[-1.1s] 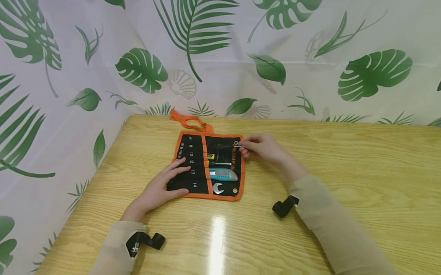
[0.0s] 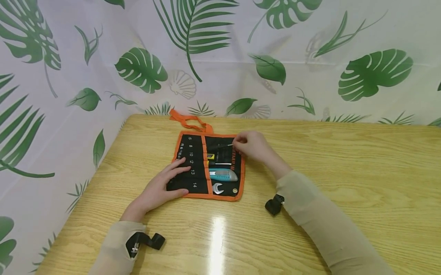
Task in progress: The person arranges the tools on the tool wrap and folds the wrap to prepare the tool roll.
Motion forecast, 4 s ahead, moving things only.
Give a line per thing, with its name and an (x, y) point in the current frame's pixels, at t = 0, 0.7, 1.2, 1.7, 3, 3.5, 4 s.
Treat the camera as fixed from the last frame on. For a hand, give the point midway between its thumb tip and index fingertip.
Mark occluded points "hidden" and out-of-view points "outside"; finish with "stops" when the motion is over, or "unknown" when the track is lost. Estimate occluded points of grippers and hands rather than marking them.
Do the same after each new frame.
black-handled screwdriver: (221, 146) (219, 146) (216, 146) (218, 146) (212, 150) (207, 150) (209, 138)
right hand: (239, 144) (238, 145) (235, 145) (236, 141) (227, 148) (216, 150) (217, 140)

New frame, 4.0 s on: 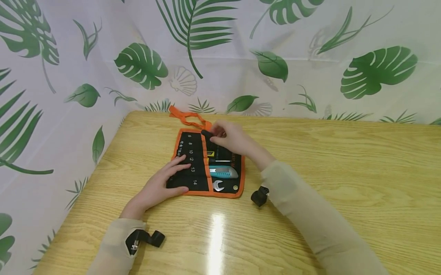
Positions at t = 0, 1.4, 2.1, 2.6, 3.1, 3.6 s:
black-handled screwdriver: (210, 136) (219, 144) (217, 145) (216, 145) (213, 147) hidden
right hand: (218, 138) (233, 144) (230, 144) (230, 143) (224, 145) unknown

